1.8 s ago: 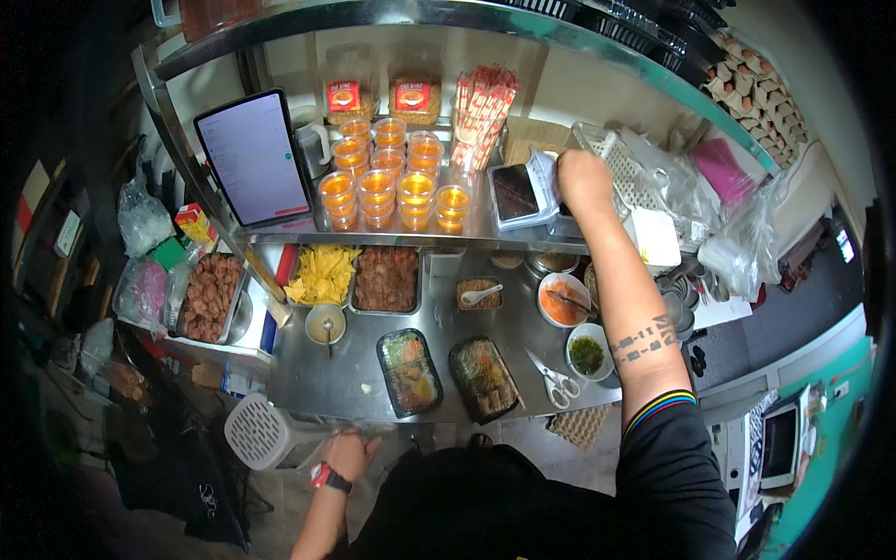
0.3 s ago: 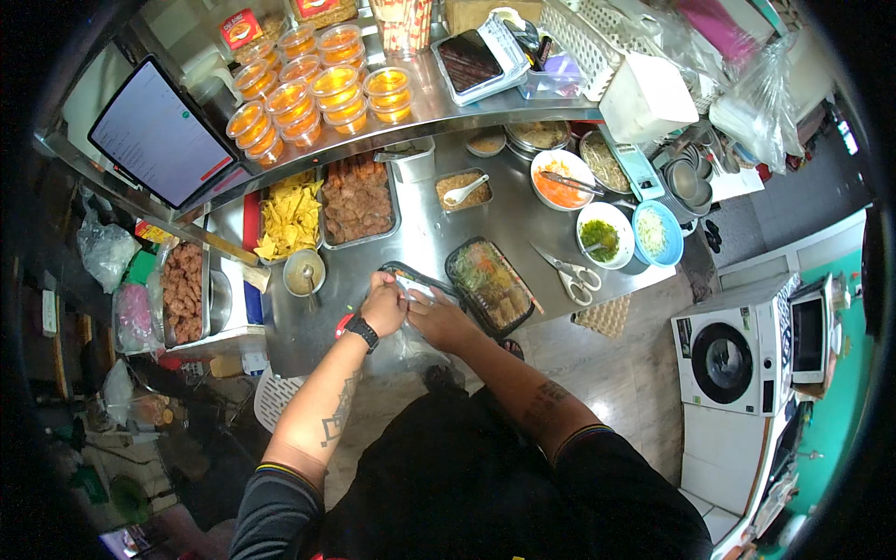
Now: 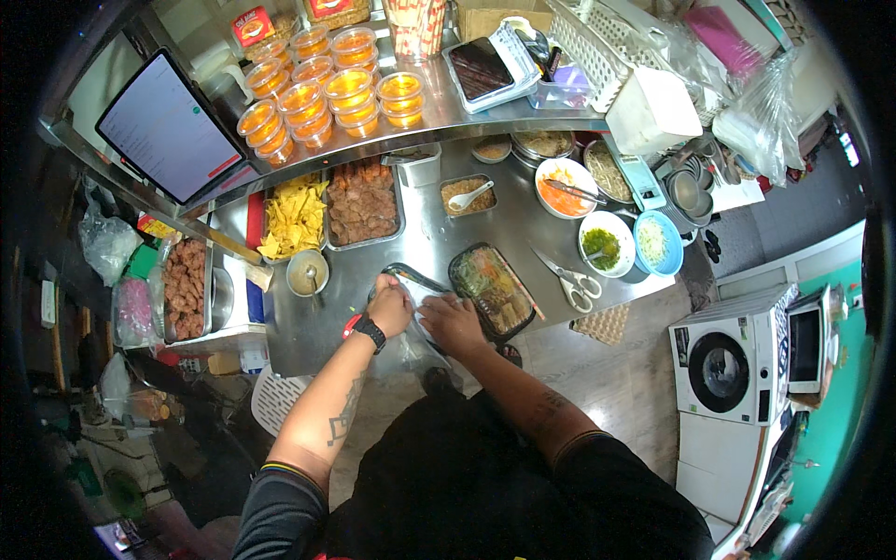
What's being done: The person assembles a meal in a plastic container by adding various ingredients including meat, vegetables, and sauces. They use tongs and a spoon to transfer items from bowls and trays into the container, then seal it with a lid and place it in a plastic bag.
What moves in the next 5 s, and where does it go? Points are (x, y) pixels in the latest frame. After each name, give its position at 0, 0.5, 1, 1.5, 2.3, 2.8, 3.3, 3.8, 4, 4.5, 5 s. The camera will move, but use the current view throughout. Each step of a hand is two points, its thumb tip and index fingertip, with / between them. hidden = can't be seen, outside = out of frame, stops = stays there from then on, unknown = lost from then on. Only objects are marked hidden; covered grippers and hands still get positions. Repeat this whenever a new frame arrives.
clear plastic bag: (409, 347) (383, 347) (373, 327) (396, 344) (367, 349) (352, 382) (335, 380) (387, 351) (428, 327) (389, 327) (389, 318)
black meal container with clear lid: (417, 290) (417, 290) (417, 290) (417, 290) (417, 290) (415, 303) (431, 286) (410, 317) (418, 287) (394, 289) (386, 286)
white paper receipt: (419, 298) (416, 301) (412, 304) (409, 308) (411, 305) (413, 304) (430, 283) (406, 305) (417, 282) (390, 286) (387, 291)
left hand: (406, 303)/(403, 303) (347, 342)/(338, 335) (335, 341)/(340, 332) (387, 387)/(366, 374) (316, 394)/(306, 367) (321, 445)/(284, 390) (334, 432)/(278, 360) (412, 433)/(365, 348) (453, 407)/(410, 352) (348, 363)/(325, 342) (342, 346)/(339, 348)
right hand: (426, 323)/(425, 311) (412, 323)/(403, 306) (408, 338)/(404, 330) (445, 336)/(452, 292) (449, 327)/(411, 291) (413, 304)/(435, 276) (435, 284)/(420, 266) (418, 298)/(400, 308) (431, 279)/(416, 279) (404, 289)/(399, 296) (492, 286)/(507, 276)

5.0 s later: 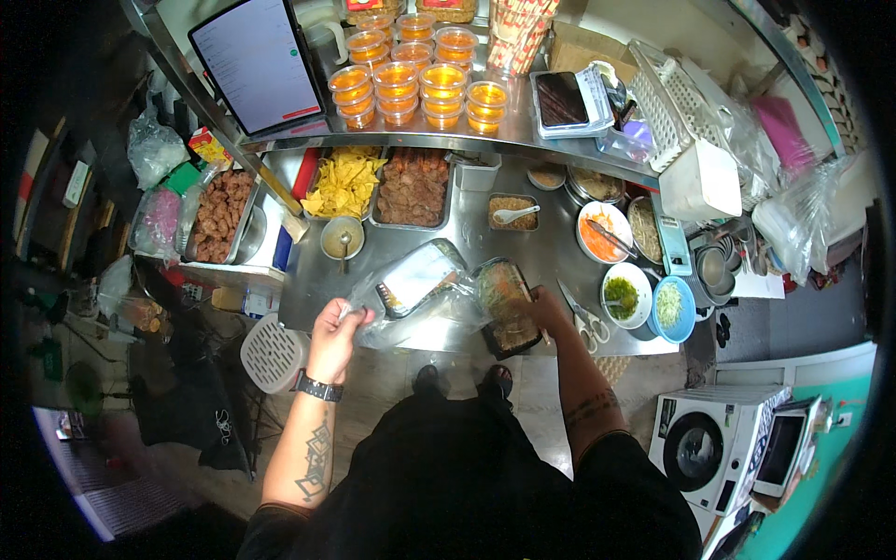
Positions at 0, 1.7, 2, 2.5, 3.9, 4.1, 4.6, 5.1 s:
clear plastic bag: (413, 301) (430, 294) (423, 289) (429, 288) (431, 297) (431, 296) (430, 291) (426, 286)
black meal container with clear lid: (507, 305) (416, 283) stops
wrapped chopsticks: hidden hidden outside outside (415, 332) (414, 340) (412, 344) hidden
left hand: (360, 313)/(358, 314) (380, 332)/(352, 296) (382, 333)/(357, 295) (391, 337)/(374, 302) (393, 351)/(384, 303) (392, 355)/(379, 300) (403, 376)/(389, 304) (389, 362)/(383, 293)
right hand: (512, 303)/(528, 298) (541, 7)/(558, 6) outside outside (431, 361)/(414, 356) (428, 375)/(411, 370) (423, 345)/(418, 342) (439, 321)/(436, 314)

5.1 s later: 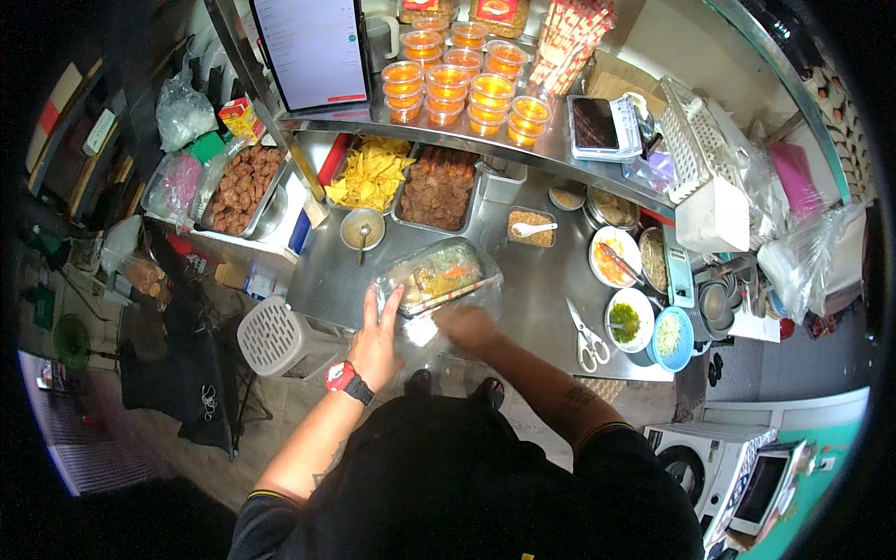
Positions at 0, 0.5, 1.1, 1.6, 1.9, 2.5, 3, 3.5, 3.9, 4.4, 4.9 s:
clear plastic bag: (441, 284) (432, 282) (432, 280) (437, 276) (429, 274) (426, 270) (422, 274) (421, 271) (429, 272) (410, 281) (430, 279)
lidded cup of orange sauce: (531, 111) (531, 111) (531, 111) (536, 115) (552, 93) (462, 63) (417, 186) (426, 277) (426, 279) (426, 249) (458, 58)
lidded cup of orange sauce: (448, 77) (448, 77) (448, 77) (448, 77) (448, 77) (459, 80) (407, 207) (432, 290) hidden hidden hidden
left hand: (394, 356)/(399, 286) (384, 312)/(368, 259) (367, 246)/(352, 217) (375, 269)/(359, 241) (377, 279)/(360, 245) (391, 287)/(372, 250) (379, 273)/(370, 246) (389, 284)/(388, 254) (388, 283)/(382, 253) (360, 274)/(370, 252) (364, 273)/(373, 249)
right hand: (446, 323)/(444, 316) (478, 271)/(484, 261) (495, 249)/(492, 239) (523, 131)/(550, 120) (533, 103)/(560, 101) (461, 95)/(480, 70) (420, 223)/(444, 191) (431, 303)/(439, 281) (432, 301)/(440, 281) (427, 274)/(444, 248) (457, 86)/(485, 65)

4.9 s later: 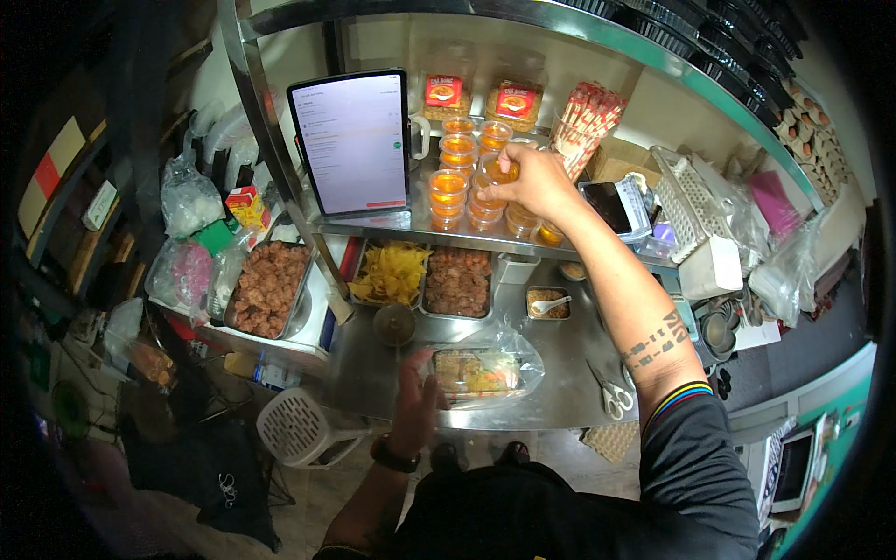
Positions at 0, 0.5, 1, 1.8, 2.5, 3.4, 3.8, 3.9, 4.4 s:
clear plastic bag: (486, 372) (488, 369) (491, 364) (503, 370) (488, 374) (486, 375) (469, 372) (464, 373) (480, 376)
lidded cup of orange sauce: (498, 169) (490, 186) stops
lidded cup of orange sauce: (531, 189) (534, 183) (471, 368) (501, 368) hidden hidden hidden hidden hidden
left hand: (428, 377)/(424, 350) (433, 373)/(424, 348) (429, 371)/(428, 343) (454, 358)/(444, 334) (519, 369)/(502, 325) (528, 348)/(536, 320) (502, 364)/(503, 372) (507, 367)/(505, 369) (498, 352)/(492, 353)
right hand: (493, 193)/(516, 171) (526, 205)/(555, 187) (468, 383)/(479, 366) (557, 352)/(571, 328) (531, 364)/(520, 366) (507, 356)/(502, 356) (501, 345)/(502, 351) (502, 350)/(503, 352) (505, 351)/(513, 346)

